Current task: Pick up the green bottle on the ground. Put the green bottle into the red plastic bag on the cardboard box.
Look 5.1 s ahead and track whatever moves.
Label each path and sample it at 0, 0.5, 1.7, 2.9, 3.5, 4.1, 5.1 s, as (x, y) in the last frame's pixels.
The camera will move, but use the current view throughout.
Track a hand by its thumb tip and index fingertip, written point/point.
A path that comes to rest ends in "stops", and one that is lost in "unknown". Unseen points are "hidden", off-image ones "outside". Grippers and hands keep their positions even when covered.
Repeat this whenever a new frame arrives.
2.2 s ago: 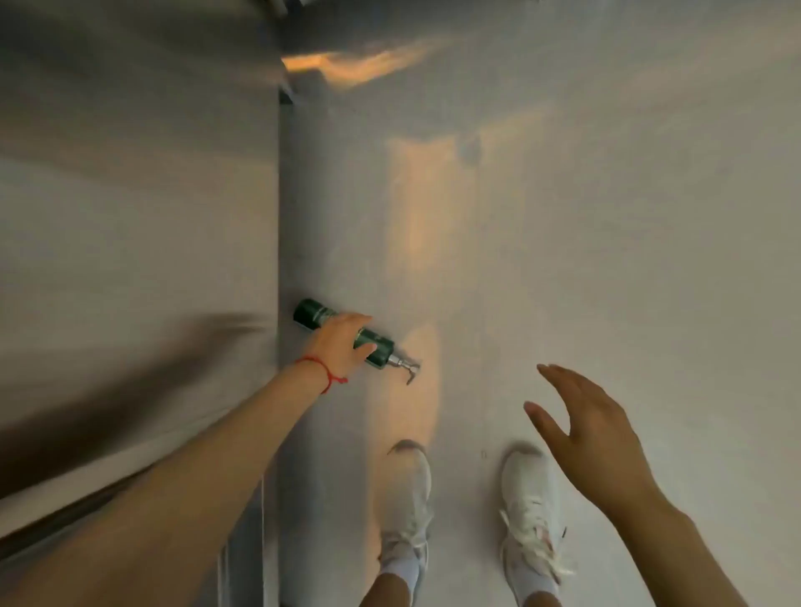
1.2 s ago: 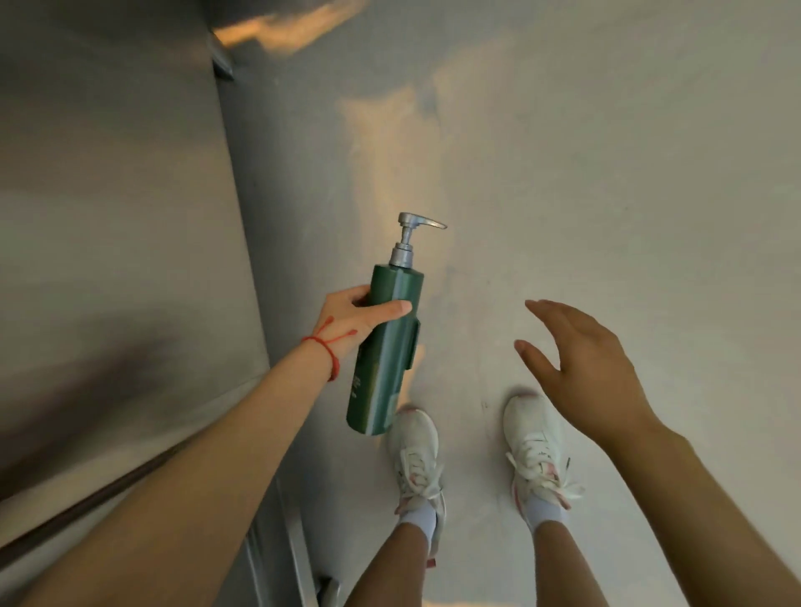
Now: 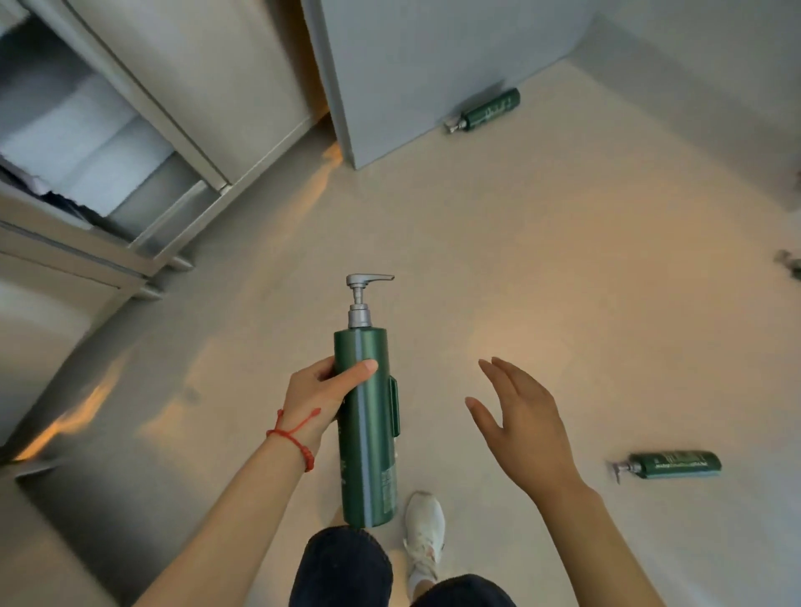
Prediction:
green pump bottle: (367, 419) (509, 371) outside (625, 519) (718, 550) outside hidden
green pump bottle: (672, 464) (672, 464) (672, 464) (665, 460) (750, 512) outside hidden
left hand: (375, 363)/(367, 360) (540, 332)/(529, 325) (767, 556)/(745, 545) (620, 489)/(611, 491) (713, 509)/(698, 502) outside unknown
right hand: (471, 397)/(482, 363) (613, 409)/(631, 386) outside (651, 480)/(638, 453) (768, 488)/(762, 475) outside unknown

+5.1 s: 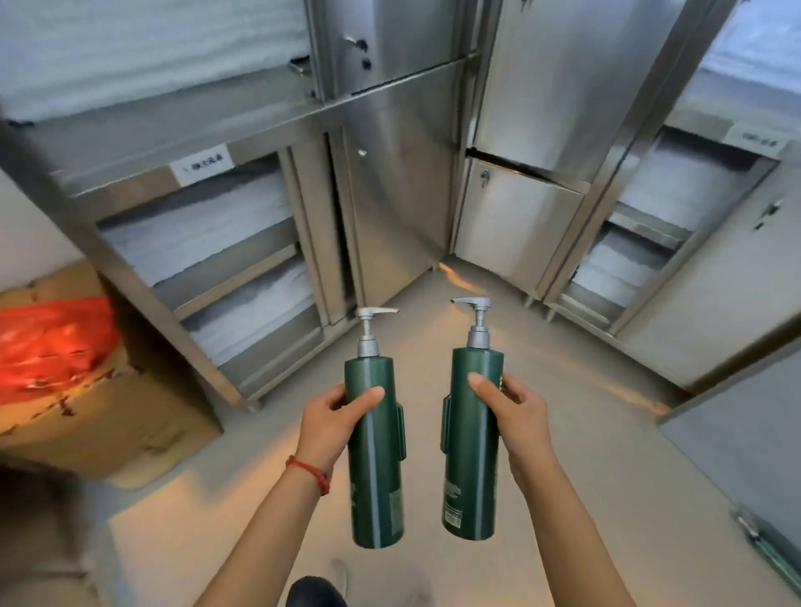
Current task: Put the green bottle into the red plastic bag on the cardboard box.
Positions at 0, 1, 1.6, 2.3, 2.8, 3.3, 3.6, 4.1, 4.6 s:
green pump bottle: (374, 444) outside outside outside outside (2, 321) (2, 321) outside outside
green pump bottle: (472, 437) (50, 359) outside (3, 284) (35, 299) (27, 299) (32, 302) (27, 303) (27, 307)
left hand: (382, 390)/(375, 388) outside outside outside outside outside outside outside outside
right hand: (468, 379)/(468, 375) (2, 318)/(3, 313) outside outside (4, 302)/(17, 280) (4, 307)/outside (4, 308)/(6, 279) (3, 305)/(12, 280) (11, 315)/(22, 298)

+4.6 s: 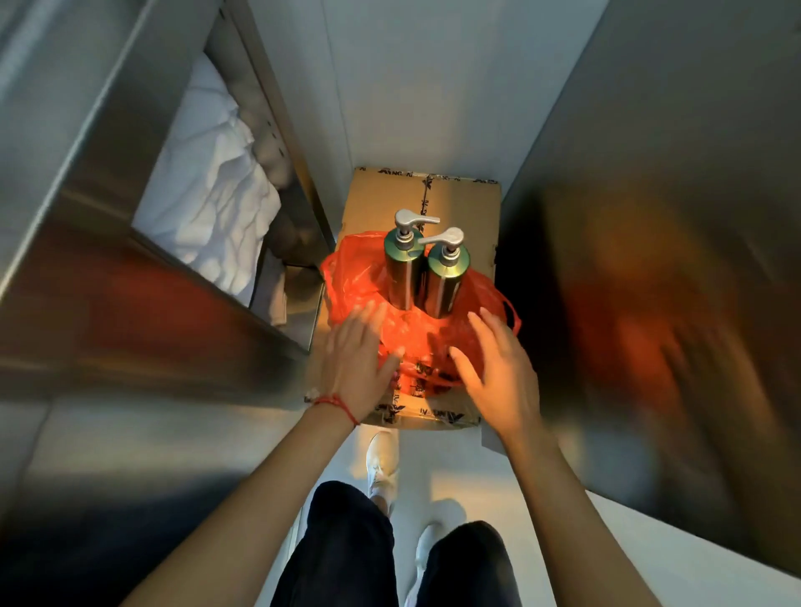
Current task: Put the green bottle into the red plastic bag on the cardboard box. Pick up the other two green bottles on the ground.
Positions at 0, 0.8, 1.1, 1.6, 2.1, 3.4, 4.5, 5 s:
left hand: (400, 345)/(380, 302) outside/(523, 553) outside outside unknown
right hand: (454, 348)/(471, 312) outside outside outside unknown

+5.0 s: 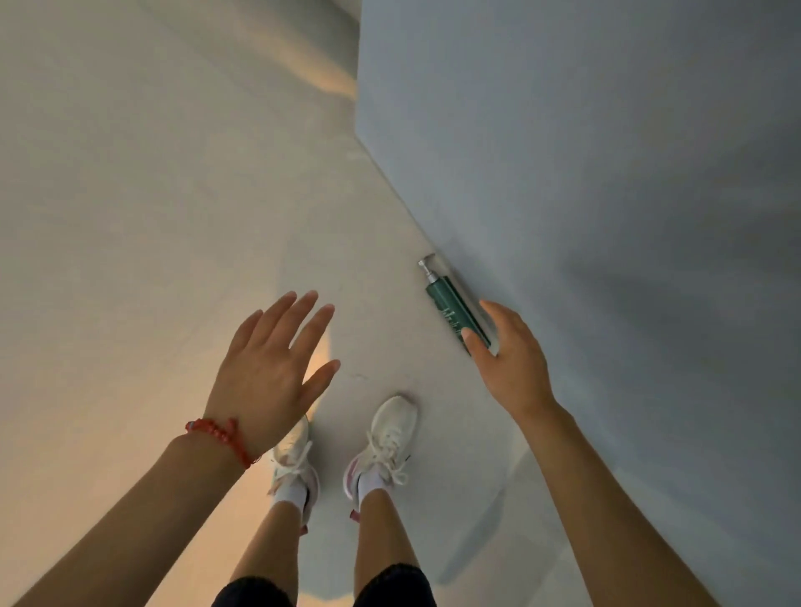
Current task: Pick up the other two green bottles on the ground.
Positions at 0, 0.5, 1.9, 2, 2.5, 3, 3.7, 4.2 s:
green pump bottle: (457, 313) (457, 313) (245, 399) (144, 449) hidden hidden hidden hidden
left hand: (345, 346)/(324, 321) (362, 324)/(346, 310) (35, 376)/(15, 306) outside unknown
right hand: (465, 330)/(482, 300) (439, 292)/(447, 283) (145, 246)/(194, 270) outside/(36, 248) unknown

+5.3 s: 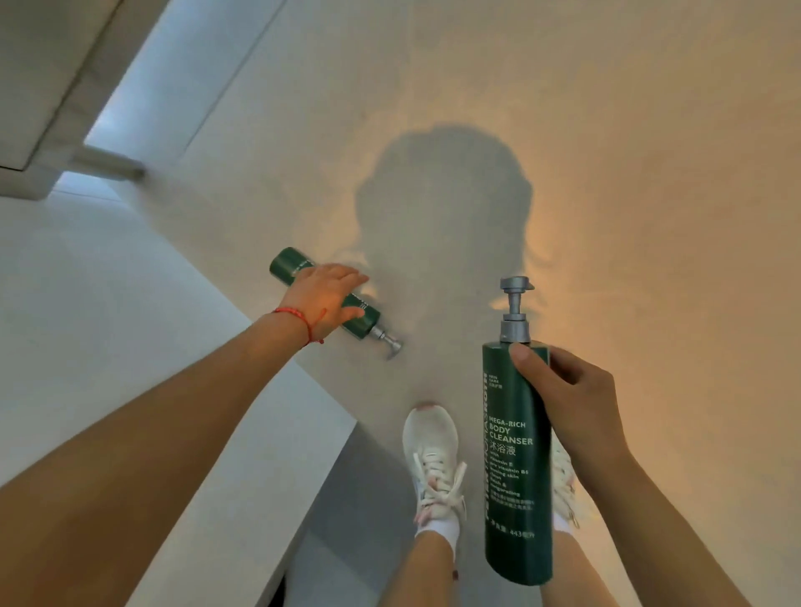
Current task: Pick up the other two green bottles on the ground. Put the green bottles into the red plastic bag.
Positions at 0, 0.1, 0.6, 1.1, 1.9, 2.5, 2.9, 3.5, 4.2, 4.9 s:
green pump bottle: (517, 453) (510, 440) (494, 425) (504, 419) outside hidden hidden hidden hidden hidden
green pump bottle: (327, 294) (327, 294) (334, 303) (348, 327) outside hidden hidden hidden hidden hidden
left hand: (362, 306)/(365, 272) (360, 317)/(370, 287) (349, 304)/(345, 283) (369, 302)/(355, 291) (610, 462)/(604, 417) unknown
right hand: (509, 347)/(508, 356) (500, 347)/(500, 355) (487, 353)/(484, 354) (499, 349)/(494, 346) unknown

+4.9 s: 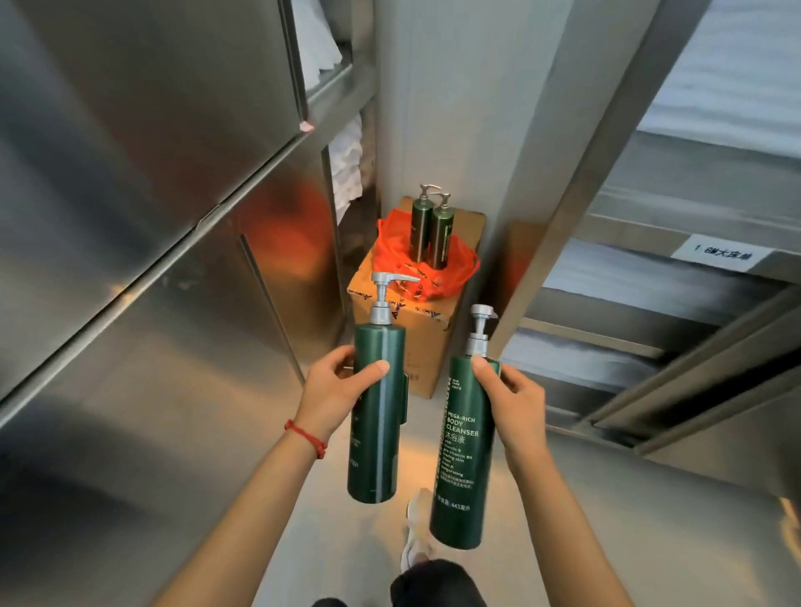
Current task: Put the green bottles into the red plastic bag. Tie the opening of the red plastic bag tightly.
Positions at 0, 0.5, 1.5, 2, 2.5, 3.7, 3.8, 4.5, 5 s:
green pump bottle: (466, 446) (475, 274) (449, 210) (441, 230) (438, 234) (434, 241) stops
green pump bottle: (377, 407) (414, 254) (420, 213) (419, 228) (418, 238) stops
red plastic bag: (423, 260) (423, 260) (423, 260) (423, 260) (423, 260) (423, 260) (423, 260) (421, 255) (430, 196)
left hand: (385, 364)/(378, 350) (421, 233)/(415, 219) (425, 218)/(418, 203) (421, 236)/(418, 217) (419, 245)/(417, 229) (403, 237)/(398, 223) (393, 233)/(389, 222) (387, 220)/(384, 225) (404, 158)/(408, 154)
right hand: (471, 360)/(468, 367) (477, 220)/(482, 220) (444, 208)/(463, 191) (433, 230)/(450, 216) (431, 234)/(447, 219) (448, 248)/(461, 240) (461, 249)/(472, 244) (466, 262)/(467, 260) (479, 175)/(478, 171)

